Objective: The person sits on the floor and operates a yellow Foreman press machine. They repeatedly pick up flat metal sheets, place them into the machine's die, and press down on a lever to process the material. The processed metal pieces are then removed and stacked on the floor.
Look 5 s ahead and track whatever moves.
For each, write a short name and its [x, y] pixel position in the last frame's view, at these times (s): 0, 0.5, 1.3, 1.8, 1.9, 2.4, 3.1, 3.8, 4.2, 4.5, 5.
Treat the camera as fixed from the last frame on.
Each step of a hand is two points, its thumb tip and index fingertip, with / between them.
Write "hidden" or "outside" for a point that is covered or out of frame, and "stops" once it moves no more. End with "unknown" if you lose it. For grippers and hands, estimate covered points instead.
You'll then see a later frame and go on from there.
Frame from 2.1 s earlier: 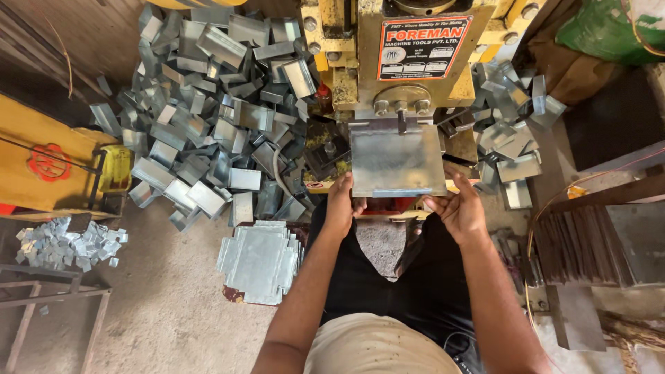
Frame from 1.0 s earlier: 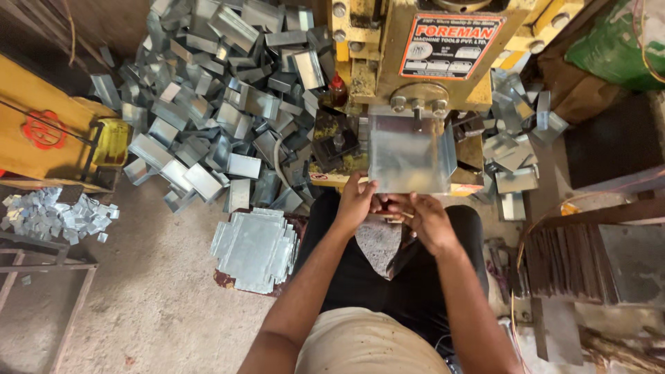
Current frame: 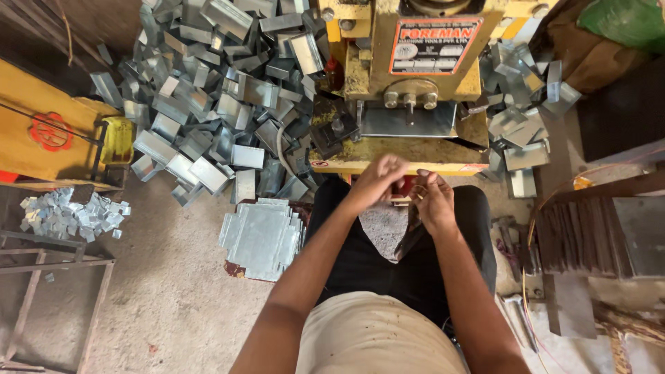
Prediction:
galvanized metal sheet with flaps: [407, 121] [421, 187] [400, 128] [399, 129] [399, 127] [403, 128] [408, 130] hidden hidden hidden [572, 118]
galvanized metal sheet with flaps: [259, 238] [259, 238] [259, 238] [259, 238] [259, 238] [259, 238] [259, 238] [254, 241] [255, 237] [247, 222] [377, 179]
left hand: [402, 166]/[401, 169] [380, 168]/[383, 187] [364, 160]/[358, 139] [360, 160]/[356, 142] [361, 157]/[355, 137] [364, 157]/[351, 142] [376, 170]/[358, 141] [257, 254]/[235, 254] [251, 252]/[245, 266] [244, 234]/[246, 241] [344, 184]/[347, 185]
right hand: [434, 174]/[420, 174] [476, 159]/[446, 141] [418, 158]/[443, 128] [417, 161]/[441, 135] [418, 157]/[443, 131] [420, 157]/[444, 133] [433, 156]/[446, 142] [531, 165]/[523, 169] [505, 181]/[488, 188] [459, 185]/[448, 192] [420, 213]/[417, 195]

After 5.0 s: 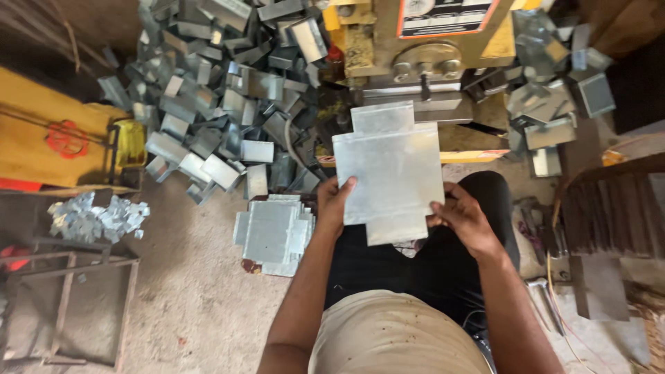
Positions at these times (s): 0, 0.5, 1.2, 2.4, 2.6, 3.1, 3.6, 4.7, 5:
galvanized metal sheet with flaps: [389, 173] [417, 143] [420, 136] [410, 136] [411, 133] [412, 131] [421, 124] [408, 127] [410, 131]
left hand: [354, 180]/[358, 181] [373, 163]/[379, 161] [349, 146]/[376, 149] [374, 166]/[377, 162] [367, 163]/[374, 165] [354, 151]/[377, 166] [351, 162]/[384, 155] [382, 162]/[372, 141] [395, 193]/[391, 183]
right hand: [436, 207]/[432, 188] [463, 163]/[467, 142] [503, 138]/[476, 128] [462, 169]/[458, 160] [472, 165]/[458, 156] [485, 146]/[459, 150] [501, 130]/[462, 134] [421, 166]/[412, 169] [421, 164]/[416, 163]

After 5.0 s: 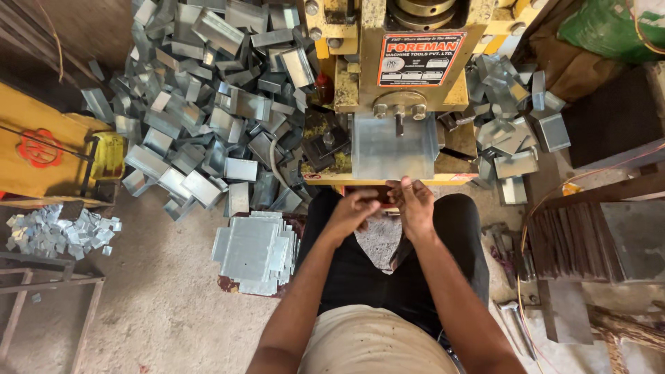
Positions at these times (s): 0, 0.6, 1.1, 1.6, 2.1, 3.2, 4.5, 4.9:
galvanized metal sheet with flaps: [394, 148] [412, 166] [404, 157] [394, 135] [397, 136] [393, 178] [499, 113] [499, 113]
galvanized metal sheet with flaps and a small hole: [249, 250] [249, 250] [249, 250] [249, 250] [249, 250] [249, 250] [248, 210] [387, 188]
left hand: [379, 205]/[375, 196] [397, 183]/[399, 200] [387, 197]/[362, 165] [362, 163]/[360, 161] [365, 160]/[345, 149] [299, 210]/[288, 199] [238, 239]/[242, 241] [349, 193]/[353, 189]
right hand: [404, 179]/[399, 178] [460, 177]/[427, 172] [418, 185]/[454, 165] [411, 164]/[433, 143] [416, 162]/[440, 146] [432, 194]/[431, 186] [501, 190]/[487, 184] [427, 227]/[422, 201]

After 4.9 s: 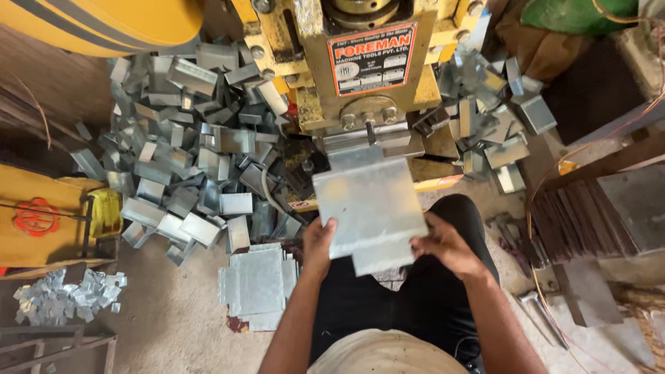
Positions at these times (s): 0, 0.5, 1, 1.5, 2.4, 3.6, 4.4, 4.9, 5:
galvanized metal sheet with flaps and a small hole: [370, 210] [380, 173] [380, 174] [386, 166] [375, 172] [377, 161] [374, 166] stops
left hand: [335, 219]/[340, 214] [341, 205]/[344, 193] [325, 197]/[345, 191] [330, 200]/[358, 190] [340, 207]/[348, 204] [326, 190]/[360, 196] [357, 207]/[356, 195] [345, 203]/[341, 188] [347, 206]/[345, 191]
right hand: [415, 241]/[408, 216] [425, 196]/[429, 176] [449, 175]/[427, 176] [428, 168]/[421, 161] [432, 196]/[423, 184] [427, 162]/[419, 160] [389, 203]/[380, 203] [383, 199]/[382, 199] [384, 199]/[383, 199]

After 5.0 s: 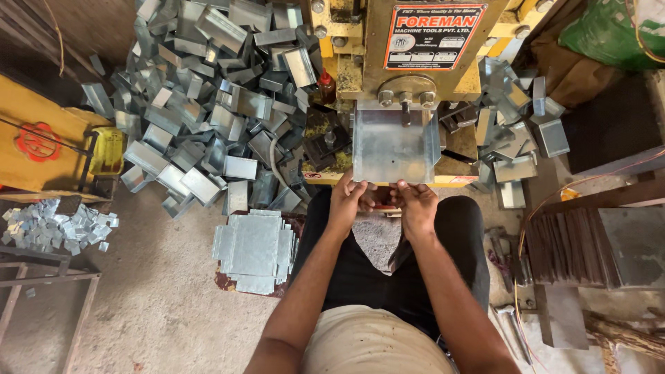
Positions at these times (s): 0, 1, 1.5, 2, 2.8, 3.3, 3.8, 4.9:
galvanized metal sheet with flaps and a small hole: [395, 145] [395, 134] [413, 157] [397, 135] [404, 128] [398, 165] [411, 178] hidden
left hand: [365, 183]/[363, 168] [396, 149]/[399, 168] [340, 154]/[373, 160] [363, 163]/[360, 150] [372, 157]/[345, 147] [374, 200]/[359, 178] [288, 237]/[273, 220] [249, 265]/[229, 289]
right hand: [401, 183]/[400, 182] [441, 181]/[429, 187] [444, 168]/[461, 150] [415, 164]/[438, 144] [415, 160]/[450, 140] [441, 176]/[441, 173] [442, 204]/[444, 194] [488, 174]/[475, 176]

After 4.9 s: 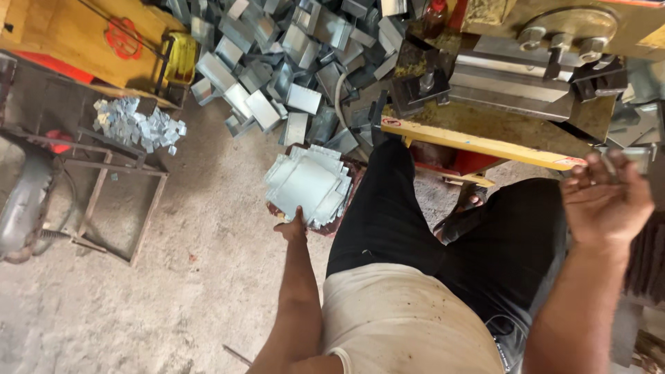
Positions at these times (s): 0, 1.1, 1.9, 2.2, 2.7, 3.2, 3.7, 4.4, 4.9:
galvanized metal sheet with flaps: [306, 185] [305, 185] [307, 181] [311, 181] [343, 185] [366, 160] [591, 144] [583, 125] [585, 126]
left hand: [301, 204]/[279, 223] [294, 207]/[293, 211] [343, 191]/[340, 179] [342, 198]/[336, 186] [289, 206]/[292, 215] [290, 190]/[292, 182] [461, 158]/[464, 151] [455, 133]/[460, 120] [429, 111]/[460, 119]
right hand: [635, 168]/[612, 166] [537, 189]/[519, 181] [539, 197]/[521, 188] [534, 194]/[517, 187] [529, 195]/[508, 190] [515, 201]/[495, 193] [550, 189]/[548, 169] [566, 166]/[573, 145] [622, 155]/[583, 136]

